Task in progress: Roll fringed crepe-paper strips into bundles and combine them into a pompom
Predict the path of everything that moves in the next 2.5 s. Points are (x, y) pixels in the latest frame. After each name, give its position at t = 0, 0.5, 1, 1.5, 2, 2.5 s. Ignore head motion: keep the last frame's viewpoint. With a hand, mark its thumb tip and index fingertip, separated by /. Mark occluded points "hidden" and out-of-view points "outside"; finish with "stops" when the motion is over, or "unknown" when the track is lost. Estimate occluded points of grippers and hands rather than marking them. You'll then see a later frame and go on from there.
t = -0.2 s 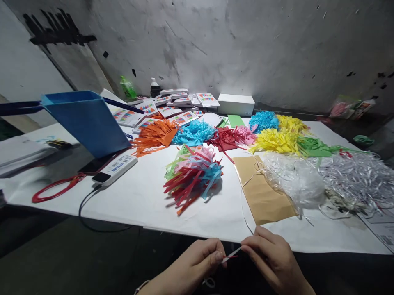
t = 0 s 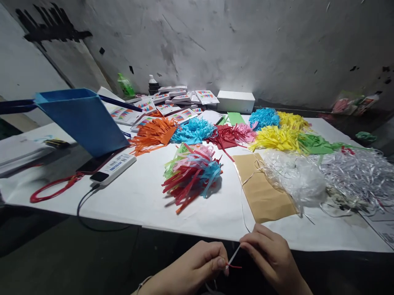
thin white ribbon: (239, 247) (238, 248) (237, 246) (236, 251) (245, 251) (239, 239)
left hand: (231, 260)/(225, 279) (232, 255)/(227, 268) (232, 253)/(230, 260) (229, 249)/(232, 257) (238, 266)/(234, 279) (235, 242)/(230, 253)
right hand: (244, 245)/(241, 250) (241, 265)/(236, 247) (242, 245)/(239, 253) (241, 253)/(238, 259) (248, 245)/(246, 256) (240, 245)/(234, 244)

